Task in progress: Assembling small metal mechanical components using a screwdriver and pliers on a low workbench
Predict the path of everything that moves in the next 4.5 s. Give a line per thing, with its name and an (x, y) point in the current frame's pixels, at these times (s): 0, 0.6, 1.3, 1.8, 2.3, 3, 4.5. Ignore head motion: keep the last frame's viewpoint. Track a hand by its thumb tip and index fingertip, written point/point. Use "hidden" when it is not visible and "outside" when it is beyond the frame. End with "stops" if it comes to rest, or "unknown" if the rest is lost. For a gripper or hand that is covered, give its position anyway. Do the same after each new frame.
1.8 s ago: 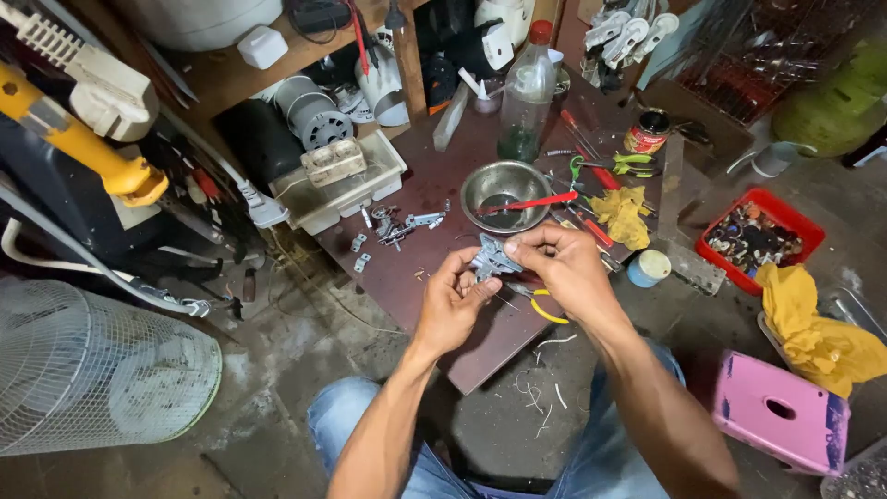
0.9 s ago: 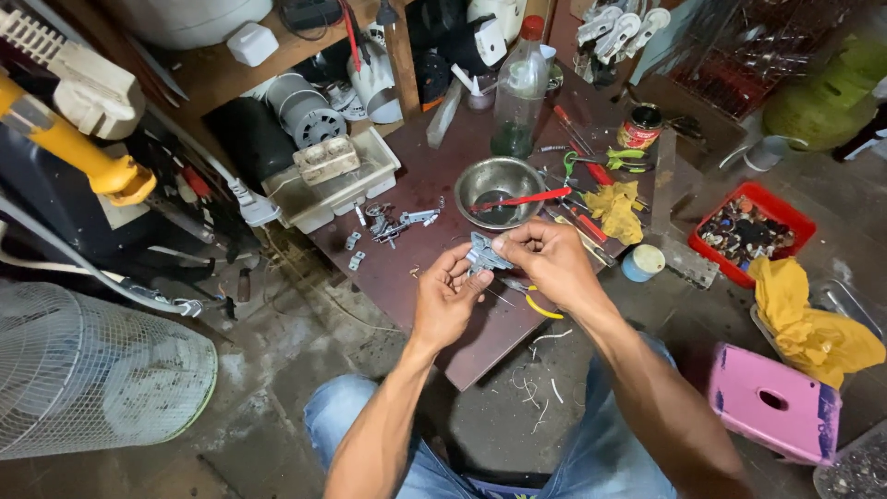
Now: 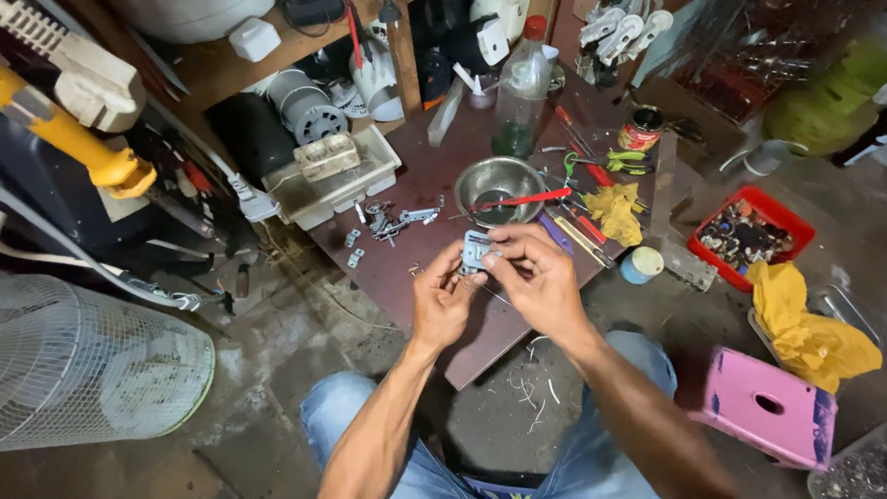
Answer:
grey metal mechanism assembly: (475, 252) (476, 253) (439, 247) (358, 236) (430, 248) (453, 261) (454, 241)
left hand: (490, 268)/(475, 233) (488, 269)/(478, 240) (450, 262)/(437, 239) (354, 231)/(351, 244) (444, 261)/(419, 232) (469, 281)/(449, 247) (465, 254)/(445, 232)
right hand: (484, 258)/(492, 255) (483, 261)/(493, 263) (447, 258)/(457, 254) (473, 297)/(475, 298) (489, 240)/(489, 233) (461, 254)/(461, 246) (566, 227)/(564, 220)

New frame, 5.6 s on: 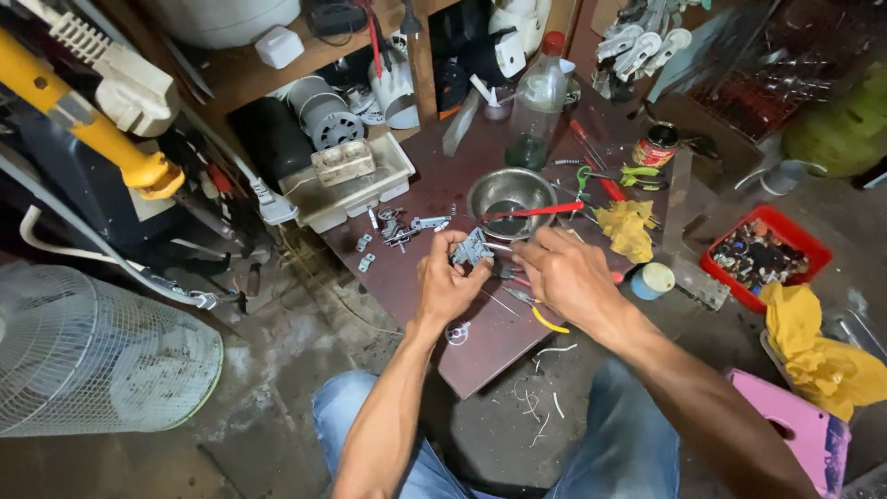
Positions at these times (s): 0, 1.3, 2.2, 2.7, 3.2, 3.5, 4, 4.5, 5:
grey metal mechanism assembly: (470, 249) (479, 262) (478, 261) (480, 263) (480, 264) (481, 265) (481, 266) (477, 267) (460, 261)
red-handled screwdriver: (534, 256) (536, 266) (538, 266) (539, 269) (538, 269) (537, 270) (537, 273) (531, 272) (509, 264)
left hand: (491, 267)/(468, 240) (490, 276)/(473, 251) (491, 277)/(472, 251) (492, 278)/(474, 251) (492, 279)/(473, 254) (492, 279)/(475, 255) (495, 279)/(476, 254) (488, 279)/(471, 258) (470, 271)/(452, 251)
right hand: (522, 258)/(513, 257) (524, 272)/(533, 285) (516, 275)/(527, 276) (512, 289)/(518, 266) (520, 275)/(527, 281) (518, 273)/(528, 277) (503, 288)/(515, 265) (509, 277)/(520, 283) (493, 268)/(507, 275)

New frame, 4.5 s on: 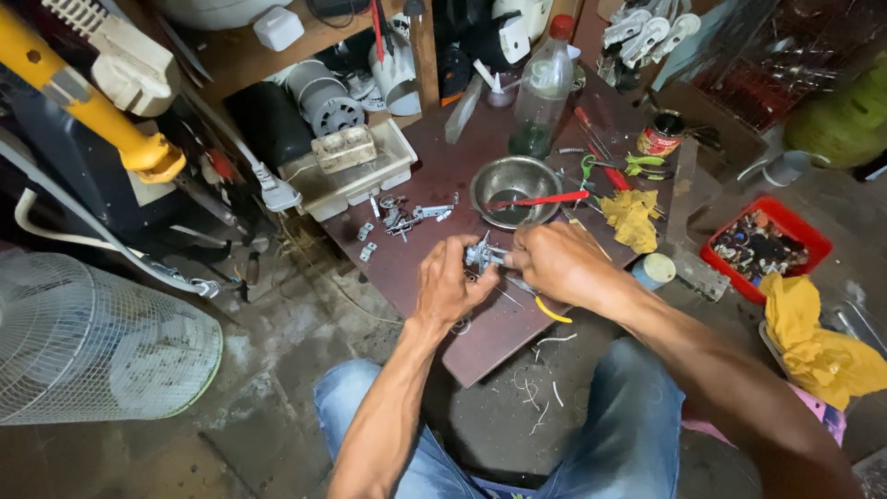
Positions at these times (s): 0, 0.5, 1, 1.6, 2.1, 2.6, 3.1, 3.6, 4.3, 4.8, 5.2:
grey metal mechanism assembly: (480, 255) (463, 248) (400, 217) (410, 217) (446, 229) (454, 235) (465, 240) (457, 234) (464, 239) stops
red-handled screwdriver: (538, 259) (518, 252) (484, 290) (489, 260) (495, 227) (505, 232) (504, 241) (512, 237) (535, 255) stops
left hand: (491, 267)/(474, 246) (473, 258)/(455, 238) (412, 220)/(405, 220) (428, 231)/(411, 211) (462, 246)/(443, 225) (466, 249)/(444, 230) (481, 253)/(455, 236) (476, 247)/(449, 233) (482, 251)/(456, 236) (478, 255)/(462, 244) (476, 256)/(462, 244)
right hand: (513, 265)/(524, 271) (497, 256)/(511, 262) (476, 302)/(479, 307) (471, 286)/(472, 281) (469, 224)/(467, 220) (473, 224)/(473, 215) (489, 231)/(486, 233) (502, 226)/(495, 226) (502, 249)/(497, 244) (505, 254)/(514, 265) (510, 261)/(510, 263)

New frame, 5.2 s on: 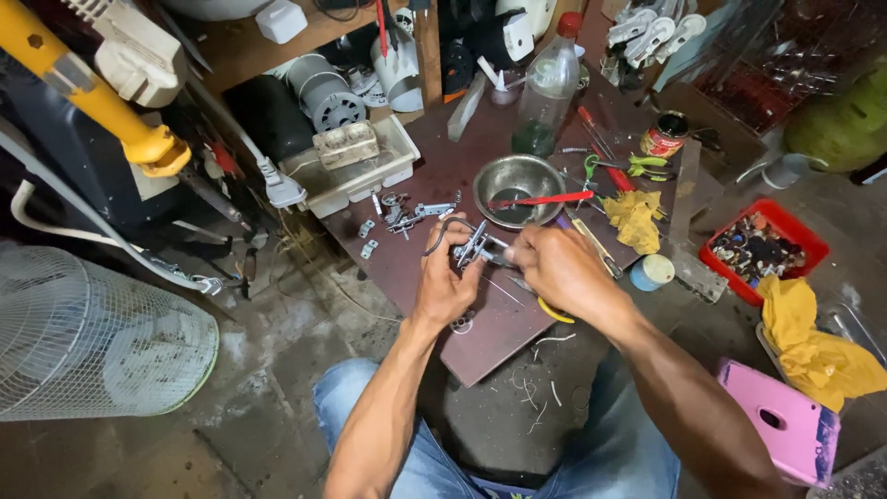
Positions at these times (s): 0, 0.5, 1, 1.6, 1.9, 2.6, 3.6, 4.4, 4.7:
grey metal mechanism assembly: (471, 245) (470, 244) (473, 245) (477, 247) (474, 247) (476, 249) (477, 249) (435, 222) (419, 235)
red-handled screwdriver: (536, 255) (537, 254) (537, 256) (537, 260) (537, 257) (538, 259) (537, 260) (579, 269) (515, 303)
left hand: (482, 256)/(468, 244) (483, 256)/(467, 243) (484, 255)/(467, 244) (488, 258)/(473, 245) (487, 256)/(470, 245) (485, 259)/(471, 247) (489, 260)/(473, 245) (446, 236)/(432, 225) (393, 223)/(409, 225)
right hand: (517, 262)/(517, 264) (506, 258)/(507, 268) (508, 265)/(516, 266) (508, 268)/(515, 252) (509, 258)/(511, 266) (515, 264)/(515, 269) (509, 265)/(516, 259) (580, 248)/(575, 229) (510, 315)/(504, 280)

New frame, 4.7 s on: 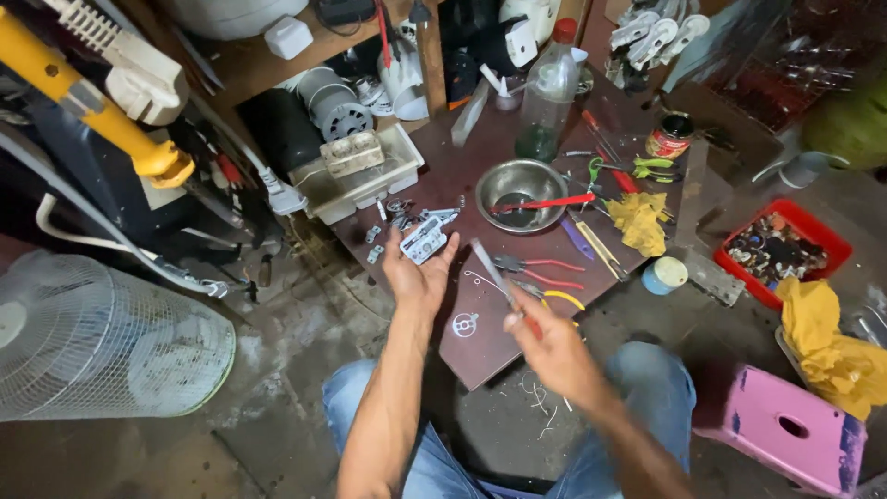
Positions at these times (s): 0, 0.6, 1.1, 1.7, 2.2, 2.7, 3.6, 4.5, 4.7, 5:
red-handled screwdriver: (516, 305) (463, 316) (469, 320) (459, 327) (455, 320) (447, 316) (498, 308) (467, 316) stops
left hand: (398, 229)/(414, 230) (414, 238)/(408, 230) (396, 237)/(403, 231) (391, 235)/(398, 234) (384, 232)/(394, 231) (381, 227)/(389, 228) (383, 216)/(407, 211) (395, 234)/(409, 239) (391, 229)/(415, 237) (398, 230)/(420, 241)
right hand: (510, 317)/(506, 283) (465, 332)/(457, 299) (464, 332)/(465, 292) (455, 311)/(442, 323) (447, 317)/(441, 304) (443, 313)/(439, 303) (505, 316)/(495, 300) (465, 327)/(462, 302) (468, 329)/(481, 319) (468, 321)/(470, 316)

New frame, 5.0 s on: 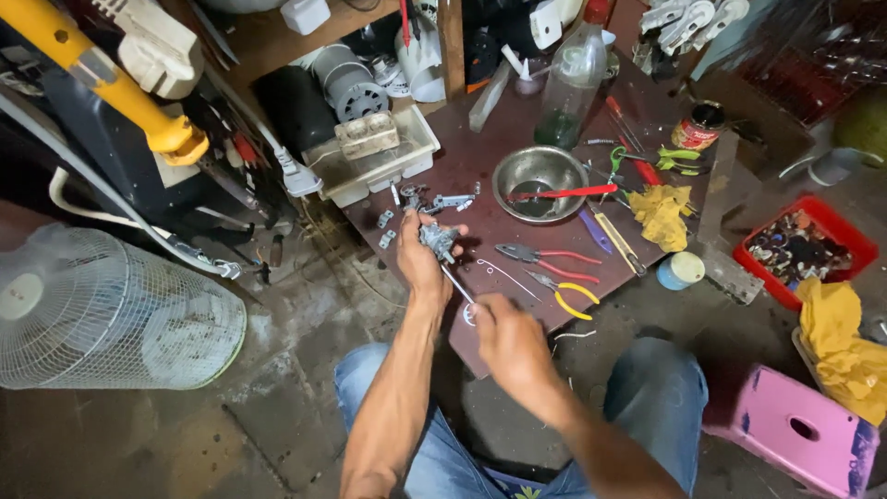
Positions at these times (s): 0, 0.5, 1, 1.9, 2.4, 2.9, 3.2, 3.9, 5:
grey metal mechanism assembly: (438, 241) (437, 251) (431, 251) (425, 251) (441, 246) (443, 247) (422, 237) (456, 202) (661, 101)
red-handled screwdriver: (478, 308) (472, 310) (462, 311) (493, 302) (523, 273) (518, 277) (522, 280) (537, 276) (537, 276)
left hand: (409, 214)/(431, 226) (416, 227)/(427, 235) (413, 230)/(419, 234) (400, 227)/(414, 233) (415, 233)/(432, 226) (417, 231)/(438, 216) (388, 227)/(405, 214) (444, 207)/(436, 190) (657, 108)/(653, 90)
right hand: (478, 309)/(480, 304) (474, 326)/(478, 304) (464, 326)/(459, 306) (495, 311)/(482, 302) (526, 290)/(516, 273) (506, 292)/(521, 285) (534, 307)/(524, 267) (708, 198)/(711, 195) (772, 100)/(773, 97)

